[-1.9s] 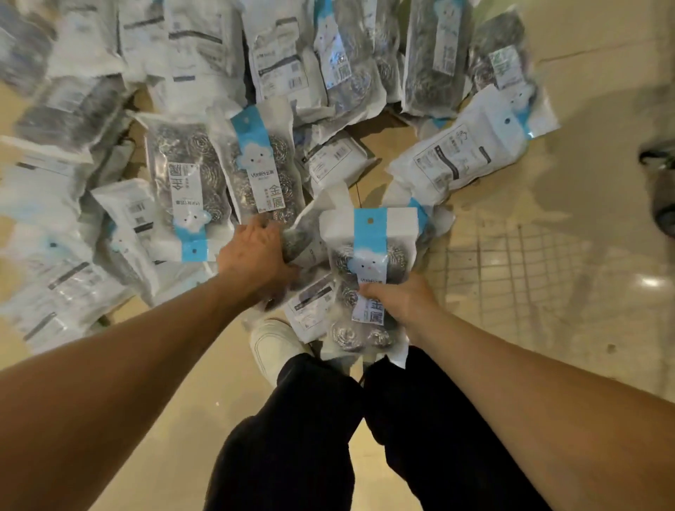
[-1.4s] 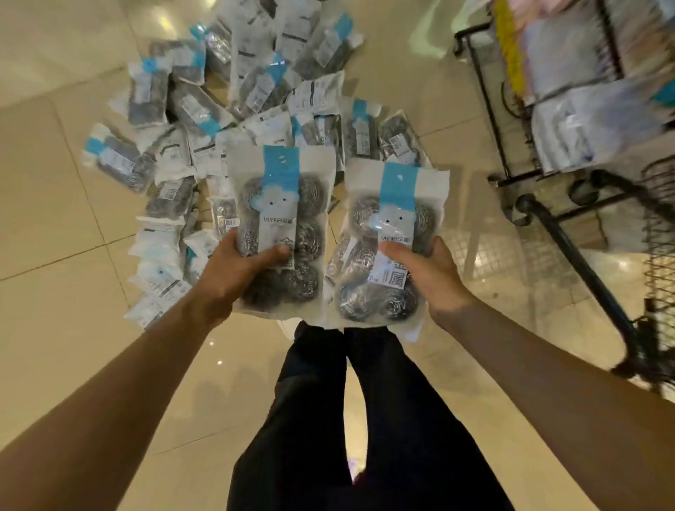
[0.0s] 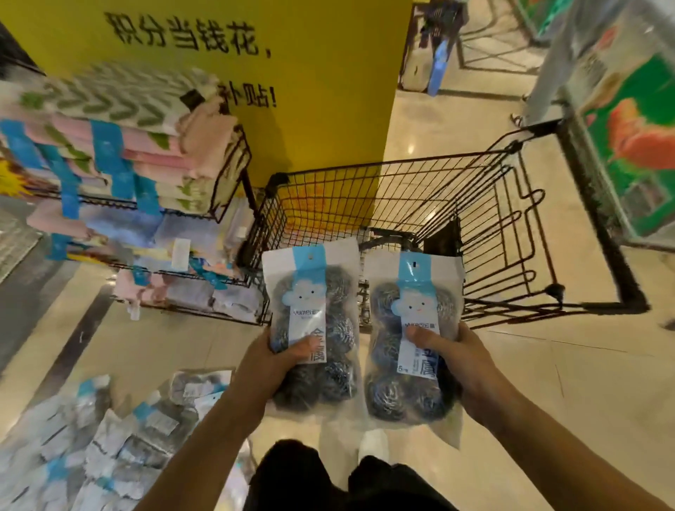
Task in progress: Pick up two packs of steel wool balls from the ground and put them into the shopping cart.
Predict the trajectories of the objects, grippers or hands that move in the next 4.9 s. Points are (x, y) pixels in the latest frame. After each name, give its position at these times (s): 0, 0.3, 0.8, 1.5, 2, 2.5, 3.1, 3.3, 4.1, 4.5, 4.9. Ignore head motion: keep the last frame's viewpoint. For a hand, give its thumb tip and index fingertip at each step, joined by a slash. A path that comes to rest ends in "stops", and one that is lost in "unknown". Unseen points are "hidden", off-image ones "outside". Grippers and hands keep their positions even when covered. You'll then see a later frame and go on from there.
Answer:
steel wool pack with blue tab: (413, 339) (414, 283) (406, 243) (392, 263) stops
steel wool pack with blue tab: (312, 327) (332, 258) (351, 221) (355, 250) stops
left hand: (319, 346)/(312, 326) (341, 264)/(331, 259) (355, 220)/(347, 224) (359, 254)/(354, 252) (366, 251)/(354, 253) (333, 240)/(333, 239) (256, 359)/(262, 352) (247, 423)/(249, 417) outside outside outside
right hand: (408, 333)/(417, 318) (409, 276)/(416, 272) (403, 230)/(413, 233) (386, 254)/(396, 256) (383, 252)/(403, 257) (380, 230)/(380, 236) (355, 270)/(355, 276) (338, 299)/(343, 304) (180, 500)/(188, 507) outside outside

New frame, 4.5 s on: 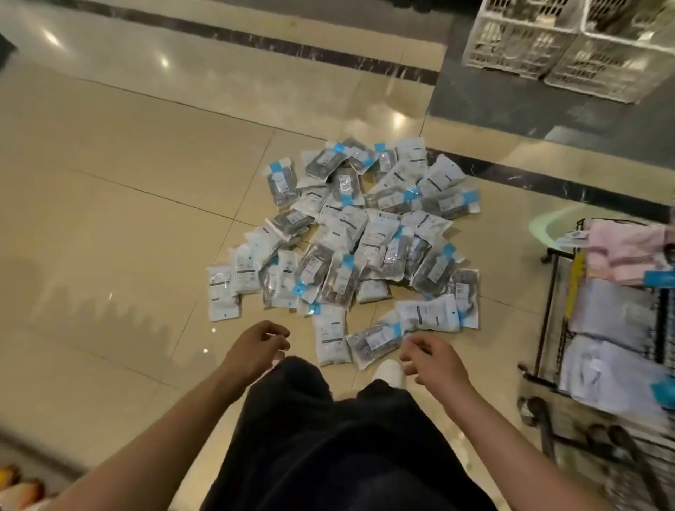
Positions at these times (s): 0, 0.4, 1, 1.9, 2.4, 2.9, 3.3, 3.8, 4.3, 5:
steel wool pack with blue tab: (341, 280) (341, 280) (341, 280) (344, 289) (356, 300) (326, 491) outside outside outside outside
steel wool pack with blue tab: (312, 272) (312, 272) (312, 272) (311, 281) (298, 268) (289, 334) outside outside outside outside
left hand: (282, 342)/(288, 337) (270, 291)/(275, 285) (299, 276)/(296, 269) (314, 277)/(309, 270) (294, 265)/(299, 265) (297, 327)/(319, 321) outside outside outside outside
right hand: (403, 340)/(400, 347) (366, 320)/(362, 322) (334, 294)/(337, 298) (336, 292)/(353, 291) (337, 305)/(361, 310) (299, 467)/(337, 496) outside outside outside outside

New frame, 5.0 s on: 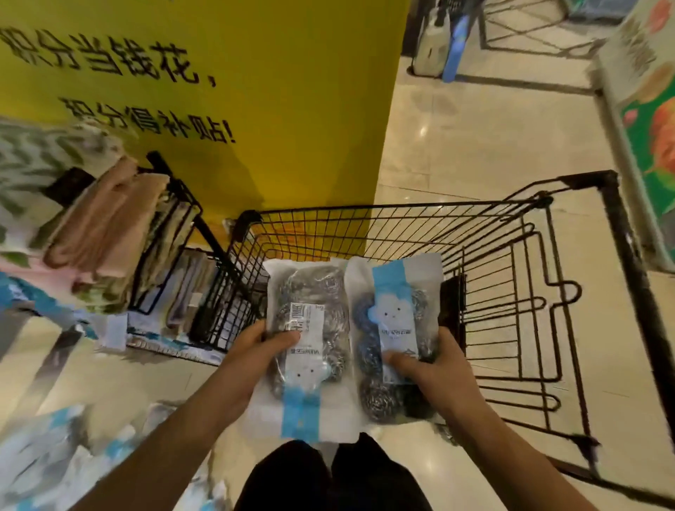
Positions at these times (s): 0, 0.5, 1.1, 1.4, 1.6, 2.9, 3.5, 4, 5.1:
steel wool pack with blue tab: (395, 337) (339, 299) (317, 288) (319, 289) (317, 287) (311, 311) stops
steel wool pack with blue tab: (306, 346) (279, 299) (279, 286) stops
left hand: (301, 336)/(297, 323) (276, 287)/(273, 290) (279, 283)/(276, 278) (281, 283)/(269, 274) (282, 292)/(273, 280) outside outside outside outside
right hand: (386, 356)/(411, 334) (332, 305)/(350, 300) (308, 293)/(325, 290) (311, 297)/(331, 292) (318, 297)/(342, 289) (287, 507)/outside outside outside outside

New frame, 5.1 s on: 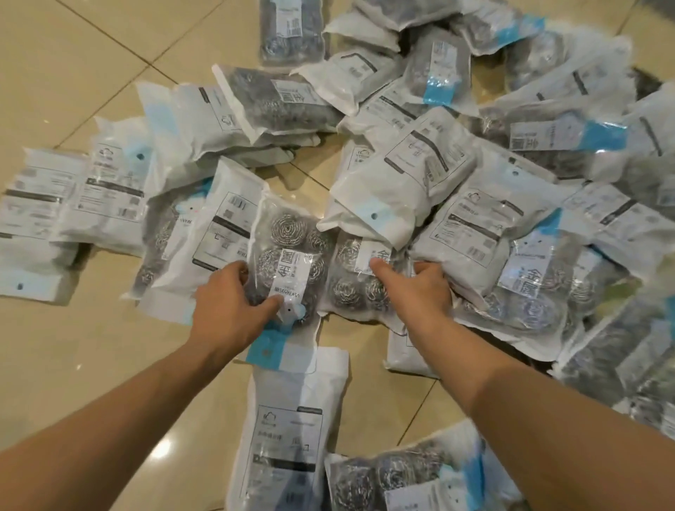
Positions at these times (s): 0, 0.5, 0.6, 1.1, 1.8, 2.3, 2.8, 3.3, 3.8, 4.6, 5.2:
steel wool pack with blue tab: (288, 276) (274, 294) (265, 305) hidden hidden hidden hidden hidden hidden hidden hidden
steel wool pack with blue tab: (362, 272) (365, 295) (378, 308) hidden hidden hidden hidden hidden hidden hidden hidden
right hand: (373, 256)/(416, 267) (357, 289)/(380, 288) (363, 310)/(389, 305) unknown

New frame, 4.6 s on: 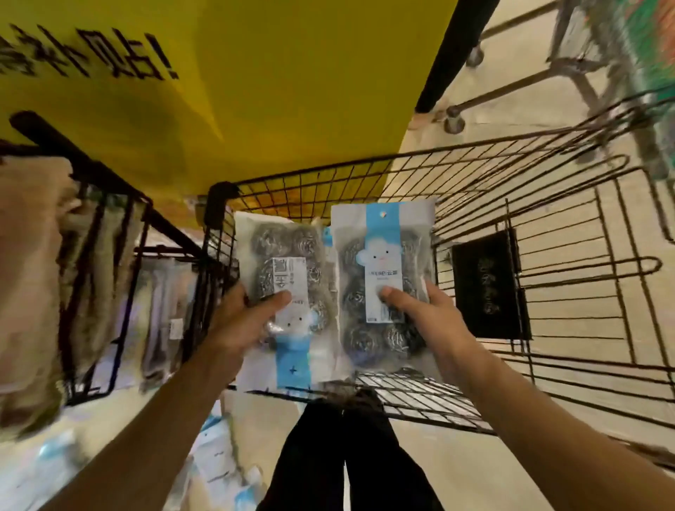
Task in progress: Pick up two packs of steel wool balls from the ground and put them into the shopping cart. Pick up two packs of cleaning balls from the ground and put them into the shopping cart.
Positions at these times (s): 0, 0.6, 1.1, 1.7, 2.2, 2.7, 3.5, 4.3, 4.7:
steel wool pack with blue tab: (287, 298) (283, 273) stops
steel wool pack with blue tab: (384, 287) (351, 267) (343, 269) stops
left hand: (288, 298)/(281, 285) (286, 273)/(278, 265) (290, 274)/(261, 259) (262, 387)/(249, 359) outside outside outside outside outside
right hand: (381, 293)/(387, 280) (338, 266)/(353, 268) (345, 268)/(369, 266) (330, 358)/(331, 362) (329, 465)/(332, 477) outside outside outside outside

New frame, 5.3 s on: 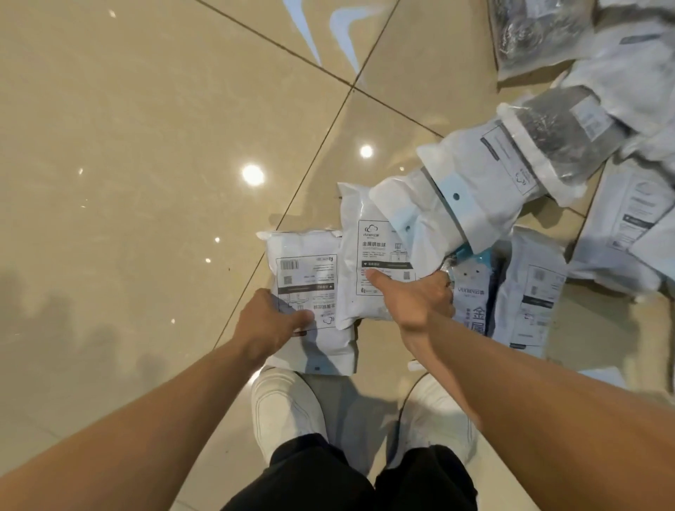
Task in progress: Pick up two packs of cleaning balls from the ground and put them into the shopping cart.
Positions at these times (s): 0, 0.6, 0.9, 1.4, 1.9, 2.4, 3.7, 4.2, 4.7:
white-backed cleaning ball pack: (310, 300) (250, 374) hidden hidden hidden hidden hidden hidden hidden
white-backed cleaning ball pack: (378, 256) (444, 411) hidden hidden hidden hidden hidden hidden hidden
left hand: (317, 318)/(300, 309) (272, 395)/(262, 349) unknown
right hand: (368, 271)/(430, 279) (439, 468)/(446, 399) unknown

